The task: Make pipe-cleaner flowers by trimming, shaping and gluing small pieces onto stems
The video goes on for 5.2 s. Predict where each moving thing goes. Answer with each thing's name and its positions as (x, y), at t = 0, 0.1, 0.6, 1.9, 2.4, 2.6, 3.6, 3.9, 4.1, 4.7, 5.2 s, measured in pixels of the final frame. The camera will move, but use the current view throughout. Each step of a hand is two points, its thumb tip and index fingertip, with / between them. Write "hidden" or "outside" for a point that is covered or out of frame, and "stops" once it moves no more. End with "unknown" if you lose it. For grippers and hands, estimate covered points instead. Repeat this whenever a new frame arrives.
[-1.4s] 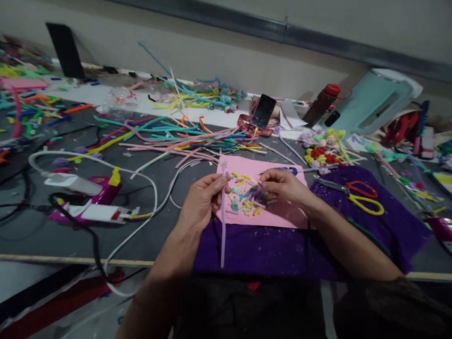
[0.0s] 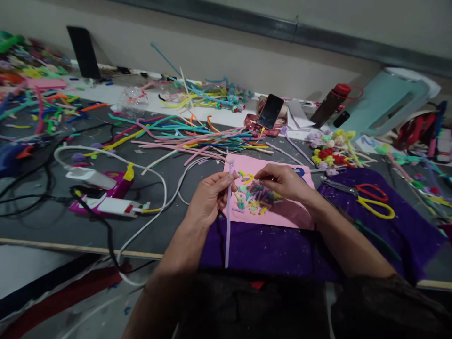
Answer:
long lavender pipe-cleaner stem: (229, 215) (228, 215) (229, 214) (240, 222) (240, 223) (239, 223) (239, 222) (239, 225) (238, 228) (224, 233) (212, 230)
left hand: (235, 177)/(237, 179) (234, 176)/(236, 178) (236, 178)/(237, 180) (245, 183)/(244, 193) (249, 188)/(246, 196) (250, 189)/(246, 196) (247, 185)/(242, 195) (249, 190)/(246, 196) (248, 188)/(245, 195) (246, 188)/(247, 194) (248, 193)/(248, 203)
right hand: (264, 182)/(256, 180) (264, 181)/(259, 181) (251, 182)/(247, 182) (251, 186)/(249, 187) (252, 187)/(251, 190) (254, 187)/(252, 192) (254, 185)/(252, 185) (255, 190)/(253, 194) (254, 187)/(253, 188) (267, 174)/(265, 176) (266, 177)/(265, 179)

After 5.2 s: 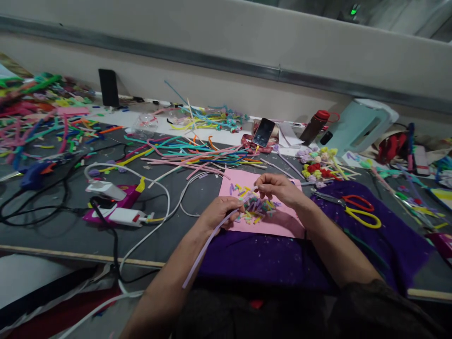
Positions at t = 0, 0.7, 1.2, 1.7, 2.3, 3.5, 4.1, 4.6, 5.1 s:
long lavender pipe-cleaner stem: (210, 236) (211, 240) (211, 239) (211, 240) (227, 234) (240, 236) (237, 232) stops
left hand: (243, 203)/(243, 212) (246, 206)/(245, 214) (246, 207)/(245, 214) (245, 206)/(245, 213) (239, 198)/(242, 206) (240, 194)/(247, 196) (239, 194)/(239, 199) (239, 196)/(240, 199) (243, 198)/(242, 202)
right hand: (259, 188)/(258, 190) (256, 194)/(257, 197) (256, 196)/(257, 198) (256, 194)/(255, 197) (251, 198)/(245, 191) (236, 203)/(239, 212) (252, 188)/(253, 197) (264, 178)/(263, 185) (260, 185)/(258, 192)

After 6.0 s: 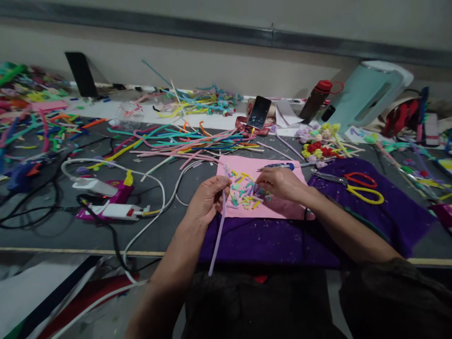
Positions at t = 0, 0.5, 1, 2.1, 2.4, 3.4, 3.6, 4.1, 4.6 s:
long lavender pipe-cleaner stem: (222, 219) (226, 221) (227, 220) (226, 223) (230, 224) (233, 226) (234, 229) stops
small lavender pipe-cleaner piece: hidden hidden hidden (247, 182) (246, 184) (244, 184) (243, 184) (243, 184) (238, 183)
left hand: (229, 182)/(229, 184) (235, 182)/(233, 186) (236, 182)/(233, 186) (236, 184)/(234, 189) (241, 186)/(237, 194) (244, 188)/(238, 195) (245, 188)/(239, 195) (246, 191)/(239, 196) (241, 186)/(236, 196)
right hand: (261, 184)/(257, 186) (275, 196)/(270, 195) (261, 180)/(255, 178) (255, 183)/(254, 185) (254, 187)/(254, 186) (252, 188)/(246, 183) (248, 190)/(246, 189) (246, 190)/(248, 194) (258, 180)/(253, 174)

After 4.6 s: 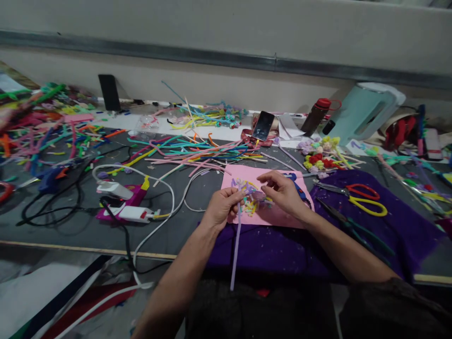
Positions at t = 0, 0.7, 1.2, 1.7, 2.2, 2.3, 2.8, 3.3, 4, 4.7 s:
left hand: (247, 192)/(241, 201) (254, 199)/(245, 204) (253, 199)/(246, 205) (248, 196)/(247, 199) (245, 193)/(247, 198) (247, 194)/(248, 200) (252, 197)/(246, 205) stops
right hand: (262, 187)/(258, 181) (255, 200)/(258, 202) (254, 197)/(255, 200) (256, 193)/(260, 198) (255, 194)/(259, 199) (255, 195)/(258, 199) (252, 197)/(252, 201) (251, 197)/(254, 201) (276, 185)/(275, 187) (269, 193)/(265, 192)

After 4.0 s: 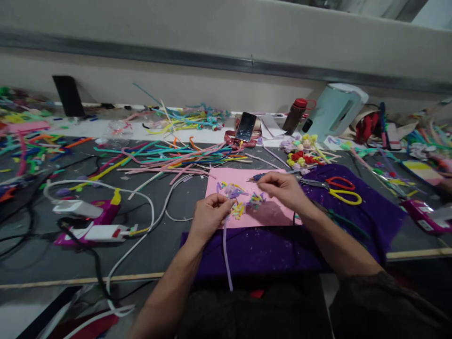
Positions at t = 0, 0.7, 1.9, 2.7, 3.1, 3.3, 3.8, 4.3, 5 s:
long lavender pipe-cleaner stem: (225, 237) (226, 241) (220, 237) (214, 240) (217, 248) (218, 248) (222, 244) (223, 241) (223, 239)
blue hot glue gun: (268, 177) (268, 177) (281, 173) (262, 182) (263, 186) (261, 189) (262, 193) stops
left hand: (235, 201)/(230, 206) (236, 200)/(231, 209) (230, 198)/(227, 204) (220, 198)/(220, 203) (222, 196)/(218, 204) (224, 196)/(220, 206) (226, 196)/(223, 207) stops
right hand: (260, 187)/(260, 188) (254, 196)/(250, 195) (283, 181)/(279, 177) (266, 197)/(261, 186) (265, 203)/(258, 196) (263, 206)/(255, 204) (263, 210)/(256, 207) (262, 210)/(259, 211) (261, 213)/(258, 210)

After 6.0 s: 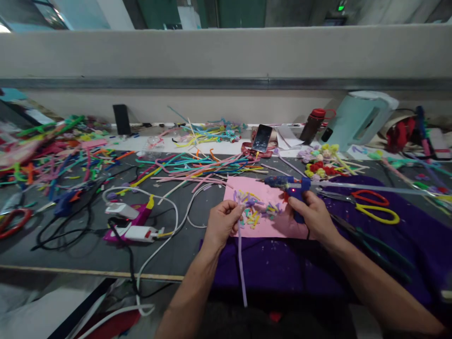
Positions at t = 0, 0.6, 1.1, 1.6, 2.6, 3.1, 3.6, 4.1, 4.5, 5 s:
long lavender pipe-cleaner stem: (239, 248) (234, 260) (240, 264) (231, 259) (230, 263) (231, 262) (231, 261) (240, 242) (240, 240) (263, 222)
blue hot glue gun: (293, 186) (283, 191) stops
left hand: (245, 207)/(240, 214) (249, 209)/(244, 219) (259, 217)/(254, 226) (264, 221)/(263, 231) (268, 226)/(264, 238) (268, 226)/(265, 237) (266, 224)/(265, 234) (247, 205)/(251, 209) (240, 203)/(246, 202) (226, 197)/(226, 198)
right hand: (290, 200)/(288, 200) (284, 193)/(287, 191) (262, 221)/(260, 223) (274, 201)/(273, 204) (272, 218)/(271, 221) (274, 219)/(272, 222) (278, 210)/(269, 208) (258, 214)/(256, 218) (235, 216)/(243, 226) (256, 201)/(260, 211)

